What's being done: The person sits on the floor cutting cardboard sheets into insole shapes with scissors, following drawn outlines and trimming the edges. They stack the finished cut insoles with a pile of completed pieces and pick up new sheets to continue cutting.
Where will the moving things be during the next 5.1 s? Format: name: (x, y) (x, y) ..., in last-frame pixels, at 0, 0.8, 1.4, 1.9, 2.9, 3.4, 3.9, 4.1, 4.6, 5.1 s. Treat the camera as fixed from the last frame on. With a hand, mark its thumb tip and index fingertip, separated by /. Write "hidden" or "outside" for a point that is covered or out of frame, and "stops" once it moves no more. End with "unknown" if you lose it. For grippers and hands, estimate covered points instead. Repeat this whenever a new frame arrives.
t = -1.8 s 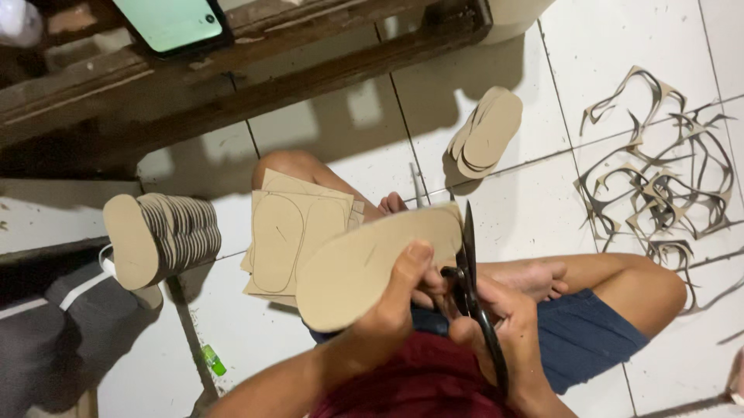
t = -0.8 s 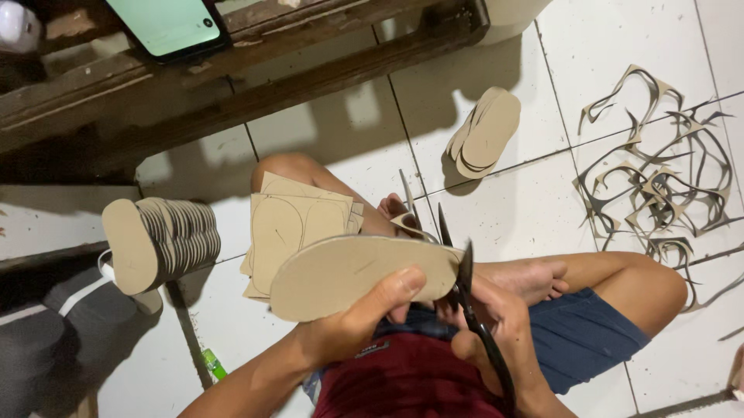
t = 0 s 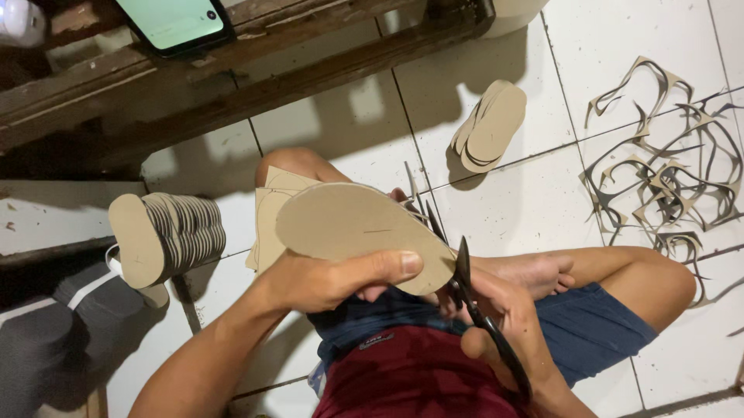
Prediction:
black scissors: (467, 296) (503, 276) (510, 252) (494, 245) (523, 242) (516, 206) (526, 220) (540, 217) (614, 217) (503, 208)
tan insole with grey back: (363, 235) (424, 265) (428, 219) (430, 229) (473, 240) (494, 125) stops
tan cardboard piece with one insole outline: hidden (390, 193) (390, 193) (390, 193) (390, 193) (431, 215) (443, 203) (477, 213) (543, 193) (408, 209)
left hand: (412, 258)/(411, 276) (418, 245)/(433, 214) (417, 236)/(427, 217) (421, 244)/(428, 226) (437, 255)/(461, 230) (421, 209)/(425, 189) (426, 197)/(425, 181) (452, 218)/(472, 196) (429, 201)/(412, 152) (389, 182)/(402, 164)
right hand: (475, 348)/(436, 277) (463, 317)/(454, 288) (464, 268)/(469, 264) (459, 265)/(455, 240) (496, 250)/(484, 255) (495, 204)/(492, 210) (498, 244)/(498, 222) (521, 220)/(518, 207) (508, 214)/(488, 197) (477, 234)/(467, 229)

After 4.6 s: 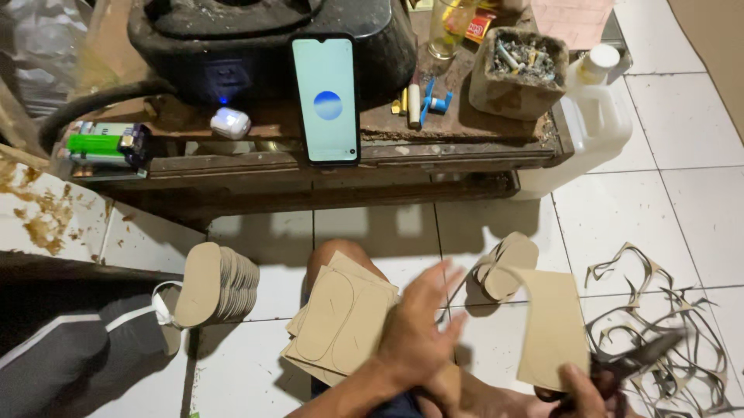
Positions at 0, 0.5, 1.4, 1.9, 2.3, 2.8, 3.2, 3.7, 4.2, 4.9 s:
black scissors: (614, 369) (512, 341) (503, 364) (495, 391) (498, 409) (486, 404) (481, 404) (473, 403) (496, 381) (491, 393)
tan cardboard piece with one insole outline: (553, 331) (445, 313) (490, 385) (489, 392) (481, 407) (455, 403) (438, 401) (410, 380) (415, 339) (418, 327)
left hand: (452, 315)/(446, 269) (432, 288)/(441, 276) (486, 332)/(494, 340) (482, 335)/(486, 347) (478, 353)/(486, 358) (468, 354)/(466, 368) (465, 359)/(445, 381) (469, 345)/(423, 360) (456, 335)/(469, 348) (452, 337)/(461, 343)
right hand: (521, 344)/(502, 326) (486, 360)/(474, 354) (470, 390)/(464, 363) (467, 405)/(468, 368) (465, 408)/(462, 370) (461, 417)/(455, 383) outside/(453, 399) outside/(453, 409) (488, 416)/(460, 364) outside/(454, 381)

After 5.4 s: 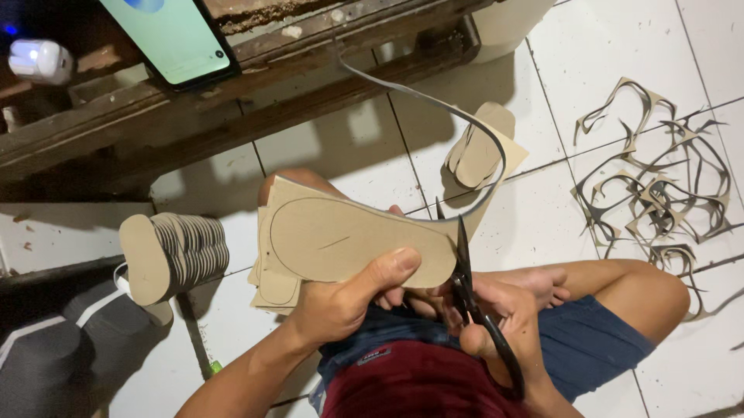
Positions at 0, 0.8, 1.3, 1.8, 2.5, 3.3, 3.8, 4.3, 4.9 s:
black scissors: (466, 293) (464, 302) (459, 292) (469, 313) (484, 304) (476, 311) (474, 307) (468, 311) (461, 292)
tan cardboard piece with one insole outline: (355, 242) (363, 229) (376, 207) (395, 234) (431, 288) (431, 317) (420, 329) (395, 331) (364, 265)
left hand: (403, 254)/(411, 262) (410, 261)/(404, 276) (389, 229)/(393, 236) (403, 247)/(403, 270) (416, 270)/(423, 279) (423, 280)/(422, 298) (420, 295)/(428, 307) (407, 294)/(414, 305) (402, 254)/(424, 250)
right hand: (472, 331)/(437, 292) (473, 352)/(443, 302) (462, 346)/(440, 308) (443, 335)/(448, 313) (465, 318)/(463, 298) (457, 330)/(460, 318) (456, 330)/(451, 310) (449, 339)/(442, 313) (451, 332)/(433, 296)

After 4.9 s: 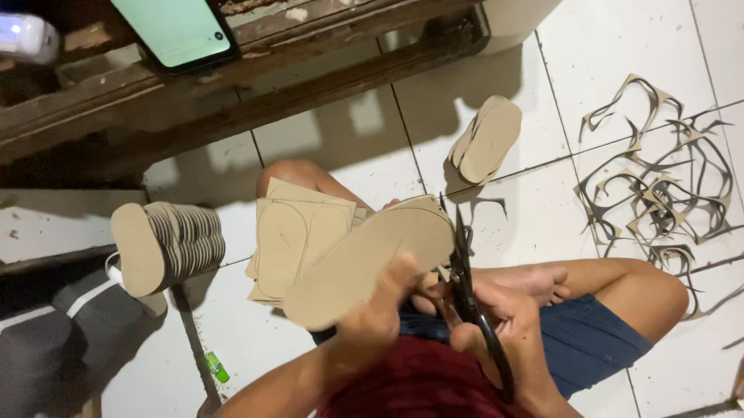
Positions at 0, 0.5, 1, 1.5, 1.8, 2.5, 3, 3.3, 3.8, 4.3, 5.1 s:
black scissors: (464, 290) (467, 294) (462, 301) (454, 306) (451, 310) (453, 313) (473, 263) (465, 290) (503, 263) (480, 245) (515, 216)
tan cardboard piece with one insole outline: (366, 261) (365, 267) (358, 267) (349, 261) (345, 260) (340, 259) (403, 278) (433, 247) (445, 241) (444, 225) (492, 140)
left hand: (405, 251)/(427, 247) (402, 260)/(422, 236) (398, 268)/(419, 257) (389, 268)/(402, 269) (387, 278)/(396, 277) (375, 285)/(399, 264) (374, 253)/(396, 241) (420, 263)/(425, 234) (425, 249)/(430, 222) (424, 227)/(422, 202) (439, 189)/(433, 181)
right hand: (454, 331)/(435, 293) (471, 340)/(436, 292) (466, 349)/(437, 301) (459, 353)/(432, 312) (457, 360)/(433, 318) (447, 373)/(448, 342) (444, 300)/(429, 282) (446, 259)/(425, 271) (474, 281)/(449, 267) (457, 246)/(454, 242) (491, 204)/(485, 217)

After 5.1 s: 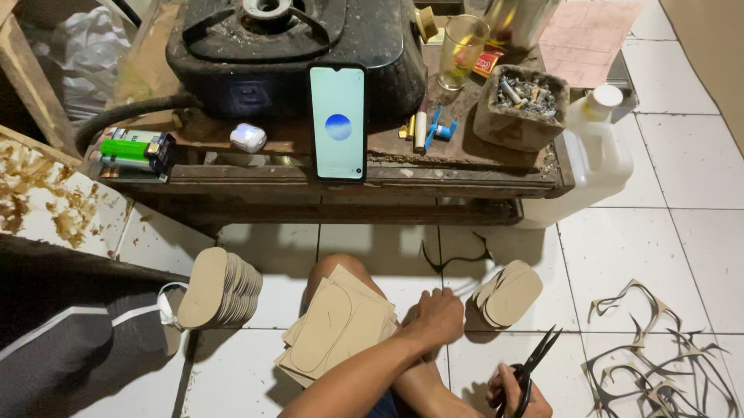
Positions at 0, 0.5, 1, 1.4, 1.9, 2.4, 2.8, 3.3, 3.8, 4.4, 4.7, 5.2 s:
black scissors: (523, 374) (535, 382) (534, 361) (447, 375) (387, 345) (456, 399) (462, 386) (502, 395) (554, 392) (465, 396) (459, 381) (459, 399)
thin cardboard offcut strip: (456, 258) (490, 252) hidden hidden hidden hidden hidden hidden hidden hidden hidden hidden
cardboard sheet with two insole outlines: (335, 332) (335, 332) (335, 332) (335, 332) (344, 318) (353, 306) (400, 304) (473, 363) (486, 383) (449, 269) (448, 278) (462, 287)
left hand: (456, 324)/(451, 315) (502, 330)/(518, 317) outside/(562, 400) (334, 323)/(306, 283) (336, 316)/(312, 272) (375, 341)/(361, 285) (349, 287)/(403, 286) (459, 377)/(447, 306) (444, 365)/(453, 394) (439, 311)/(447, 323) (437, 325)/(444, 339) (436, 335)/(433, 357)
right hand: (502, 354)/(494, 365) (512, 356)/(506, 361) (435, 321)/(421, 328) (427, 381)/(428, 377) (371, 354)/(380, 348) (439, 403)/(442, 405) (445, 401)/(442, 392) (475, 398)/(473, 392) (522, 401)/(511, 383) outside/(441, 399) (455, 412)/(435, 374) outside/(438, 390)

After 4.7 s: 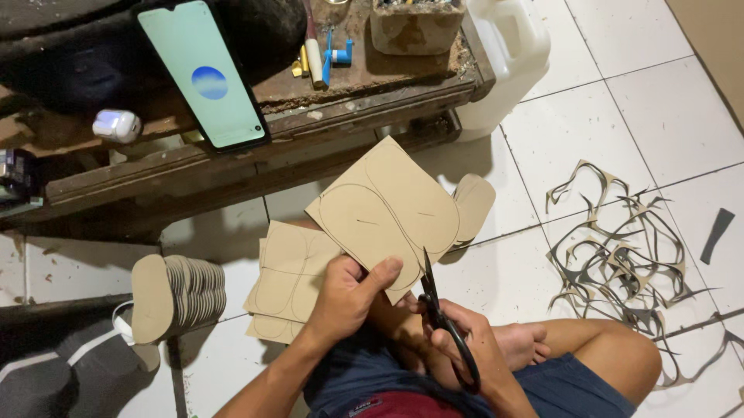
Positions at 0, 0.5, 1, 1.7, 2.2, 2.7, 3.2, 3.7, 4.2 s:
black scissors: (432, 307) (435, 323) (436, 328) (451, 352) (459, 355) (454, 347) (456, 348) (448, 340) (448, 342)
cardboard sheet with two insole outlines: (384, 217) (399, 222) (393, 231) (411, 260) (420, 270) (419, 271) (423, 282) (421, 304) (411, 319)
left hand: (394, 263)/(407, 273) (394, 273)/(399, 294) (387, 271)/(394, 290) (399, 291)/(407, 318) (405, 288)/(415, 308) (392, 268)/(396, 289) (395, 277)/(408, 288) (398, 290)/(407, 307) (403, 297)/(407, 311)
right hand: (432, 336)/(412, 306) (425, 352)/(417, 319) (423, 361)/(429, 360) (425, 352)/(430, 352) (442, 350)/(441, 328) (430, 354)/(431, 333) (433, 358)/(430, 341) (433, 358)/(432, 344) (436, 366)/(433, 351)

